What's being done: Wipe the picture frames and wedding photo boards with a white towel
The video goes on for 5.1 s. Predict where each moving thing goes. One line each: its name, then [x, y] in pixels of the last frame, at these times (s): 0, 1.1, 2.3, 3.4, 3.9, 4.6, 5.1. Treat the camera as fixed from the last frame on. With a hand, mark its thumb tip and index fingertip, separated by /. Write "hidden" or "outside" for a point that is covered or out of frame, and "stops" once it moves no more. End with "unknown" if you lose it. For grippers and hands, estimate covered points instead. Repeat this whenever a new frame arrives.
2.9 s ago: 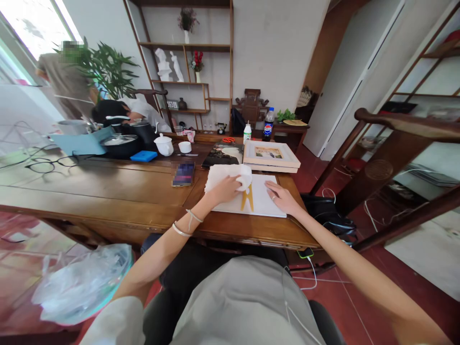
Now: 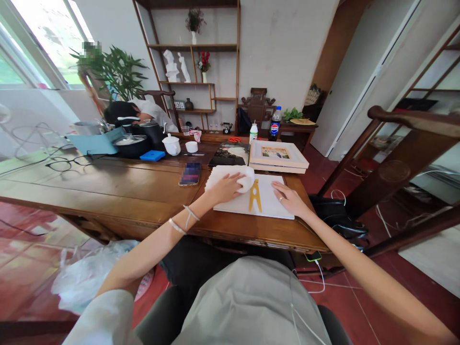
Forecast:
white towel: [231, 179] [240, 183] [266, 176] [227, 182] [227, 188] [239, 178] [249, 189]
left hand: [241, 194]/[240, 192] [251, 200]/[250, 197] [278, 181]/[273, 183] [243, 197]/[236, 197] [238, 202]/[235, 205] [250, 192]/[248, 189] [255, 203]/[257, 200]

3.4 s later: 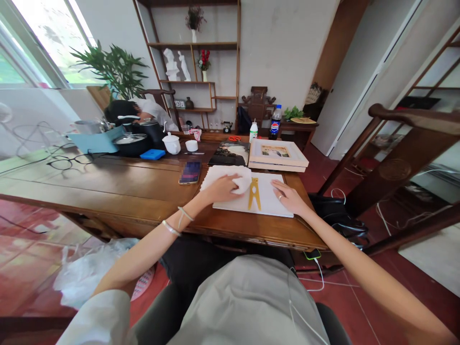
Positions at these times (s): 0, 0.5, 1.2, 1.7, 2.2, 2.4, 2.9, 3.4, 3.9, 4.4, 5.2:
white towel: [227, 180] [227, 185] [238, 176] [248, 187] [253, 200] [253, 194] [259, 196] [252, 179] [255, 203] [237, 176] [232, 175]
left hand: [243, 194]/[236, 194] [238, 199]/[235, 202] [250, 190]/[248, 187] [255, 200]/[256, 198] [266, 221]/[267, 216] [268, 212]/[266, 209] [281, 214]/[279, 205] [270, 190]/[268, 190] [276, 222]/[271, 218] [252, 189]/[248, 186] [239, 187]/[237, 188]

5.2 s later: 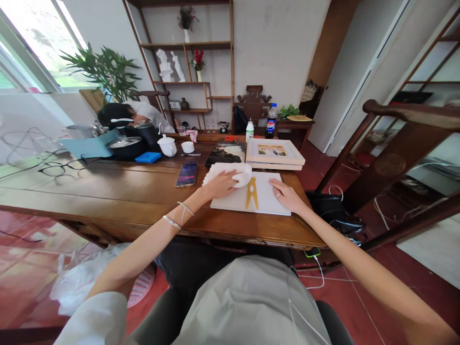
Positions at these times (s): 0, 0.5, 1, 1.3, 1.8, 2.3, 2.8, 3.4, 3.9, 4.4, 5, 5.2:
white towel: [228, 175] [228, 198] [233, 173] [231, 182] [226, 190] [231, 185] [241, 184] [269, 173] [245, 174] [256, 204] [260, 208] [258, 208]
left hand: [235, 188]/[234, 189] [231, 218]/[231, 219] [234, 182]/[234, 181] [239, 191]/[234, 193] [239, 204]/[236, 204] [243, 200]/[244, 199] [256, 196]/[253, 196] [289, 173]/[283, 174] [262, 177]/[257, 177] [276, 220]/[273, 216] [281, 230]/[279, 222] [283, 229]/[279, 222]

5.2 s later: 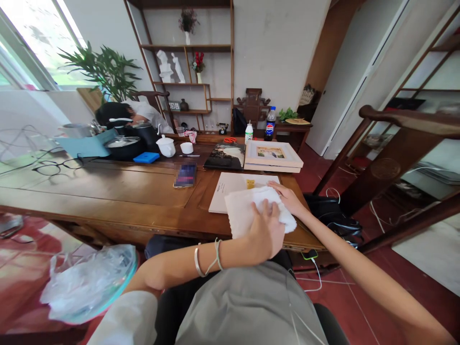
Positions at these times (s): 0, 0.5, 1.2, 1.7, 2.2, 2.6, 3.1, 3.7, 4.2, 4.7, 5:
white towel: [257, 210] [253, 184] [237, 186] [241, 202] [237, 180] [235, 201] [229, 178] [217, 208] [222, 175] [217, 205] [220, 197]
left hand: [281, 232]/[278, 224] [272, 197]/[270, 193] [253, 196]/[253, 194] [256, 222]/[256, 217] [248, 194]/[248, 190] [245, 217]/[247, 215] [239, 189]/[236, 189] [226, 228]/[228, 225] [231, 183]/[228, 184] [226, 223]/[226, 222] [228, 213]/[230, 211]

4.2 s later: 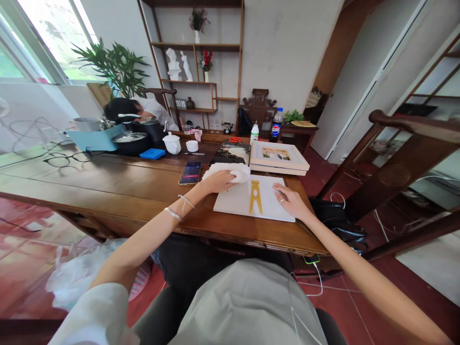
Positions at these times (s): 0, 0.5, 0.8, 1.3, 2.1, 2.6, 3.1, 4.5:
white towel: [227, 174] [222, 205] [225, 197] [243, 183] [255, 175] [253, 178] [256, 193] [252, 180]
left hand: [236, 183]/[233, 184] [231, 223]/[231, 222] [233, 212]/[234, 211] [253, 197]/[253, 196] [272, 176]/[265, 176] [273, 180]/[270, 180] [269, 210]/[270, 207] [267, 190]/[269, 188]

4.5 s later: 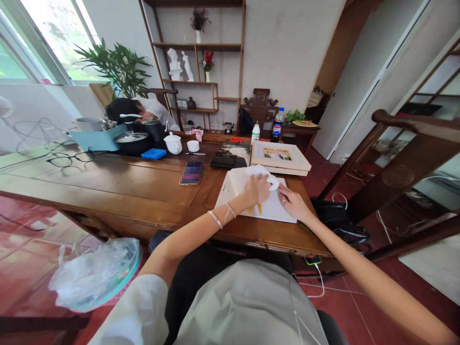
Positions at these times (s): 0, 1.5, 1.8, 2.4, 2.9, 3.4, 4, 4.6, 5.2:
white towel: [252, 180] [240, 189] [232, 179] [223, 197] [229, 177] [226, 196] [252, 176] [247, 173] [255, 181]
left hand: [267, 190]/[270, 189] [249, 205]/[252, 202] [242, 193]/[243, 192] [231, 213]/[231, 214] [236, 187]/[236, 189] [234, 208]/[234, 210] [264, 177]/[259, 177] [261, 174]/[259, 169] [271, 185]/[272, 187]

